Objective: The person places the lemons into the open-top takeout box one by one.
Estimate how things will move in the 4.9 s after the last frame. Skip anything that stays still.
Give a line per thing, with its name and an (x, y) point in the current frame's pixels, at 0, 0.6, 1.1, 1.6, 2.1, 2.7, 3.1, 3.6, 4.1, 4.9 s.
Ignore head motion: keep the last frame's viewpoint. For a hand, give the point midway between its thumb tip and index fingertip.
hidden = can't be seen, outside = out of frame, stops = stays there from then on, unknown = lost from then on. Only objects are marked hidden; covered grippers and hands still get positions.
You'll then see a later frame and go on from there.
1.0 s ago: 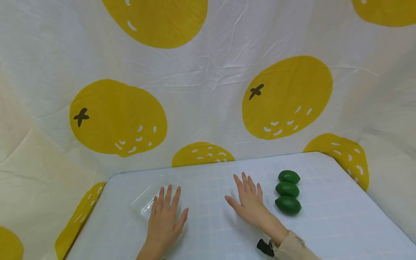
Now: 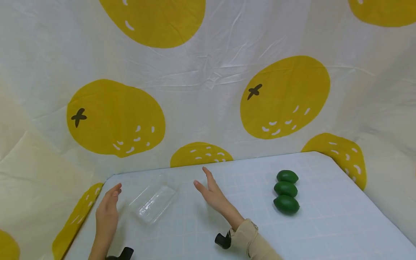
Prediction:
clear plastic takeout box: (153, 200) (153, 200) (156, 199) (158, 200) (164, 200) (173, 202) (184, 201) (200, 198) (216, 198) (223, 197)
left hand: (115, 189) (119, 199) (129, 201) (131, 201) (139, 201) (151, 202) (163, 200) (179, 199) (196, 201) (206, 201)
right hand: (198, 174) (195, 178) (187, 185) (183, 188) (184, 188) (188, 192) (196, 191) (213, 187) (229, 184) (236, 186)

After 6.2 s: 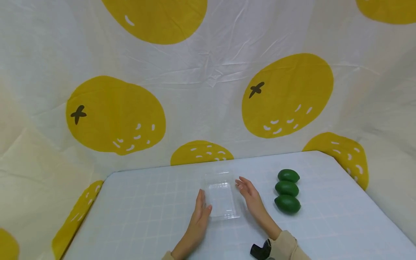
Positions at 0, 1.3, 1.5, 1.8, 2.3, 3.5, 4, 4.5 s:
green lemon: (287, 204) (287, 204) (287, 204) (287, 204) (287, 204) (282, 209) stops
right hand: (239, 182) (280, 188) (283, 195) (284, 200) (285, 207) (277, 214) stops

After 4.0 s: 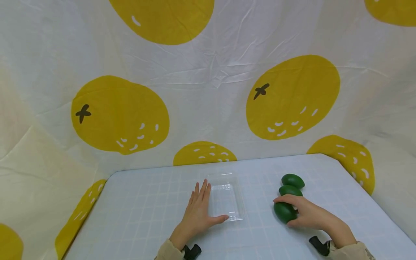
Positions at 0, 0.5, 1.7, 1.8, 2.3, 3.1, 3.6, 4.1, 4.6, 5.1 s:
green lemon: (286, 212) (284, 213) (282, 212) (282, 212) (279, 213) (272, 209) (264, 202) (251, 193) (238, 185) (228, 185)
right hand: (280, 215) (278, 217) (276, 215) (276, 215) (274, 216) (266, 212) (258, 205) (246, 196) (232, 189) (223, 188)

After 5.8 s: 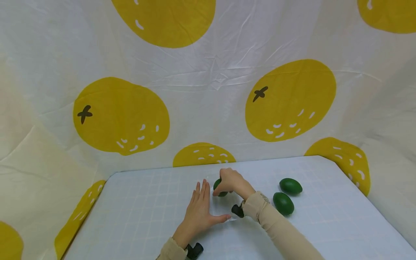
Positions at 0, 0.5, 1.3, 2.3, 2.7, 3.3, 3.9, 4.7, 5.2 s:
right hand: (216, 190) (214, 193) (215, 189) (217, 186) (224, 180) (252, 173) (270, 189) (275, 211) (273, 211)

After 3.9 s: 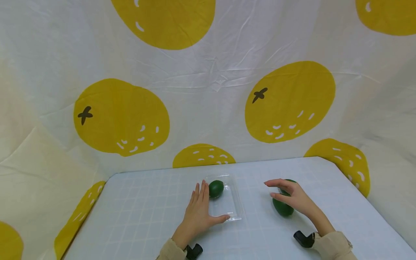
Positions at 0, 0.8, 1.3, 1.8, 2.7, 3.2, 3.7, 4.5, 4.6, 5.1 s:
green lemon: (283, 206) (280, 209) (278, 209) (277, 208) (269, 205) (259, 194) (243, 187) (230, 195) (229, 195) (228, 198)
right hand: (270, 190) (274, 212) (273, 212) (273, 212) (265, 207) (255, 196) (239, 189) (227, 197) stops

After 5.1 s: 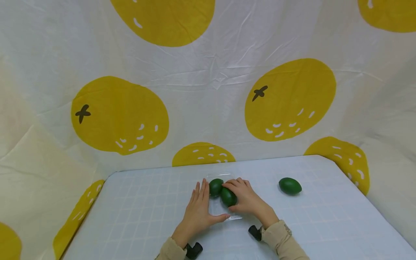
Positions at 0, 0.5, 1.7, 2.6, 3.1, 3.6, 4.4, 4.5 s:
right hand: (225, 199) (225, 197) (228, 187) (278, 168) (293, 174) (290, 181) (287, 191) (286, 191)

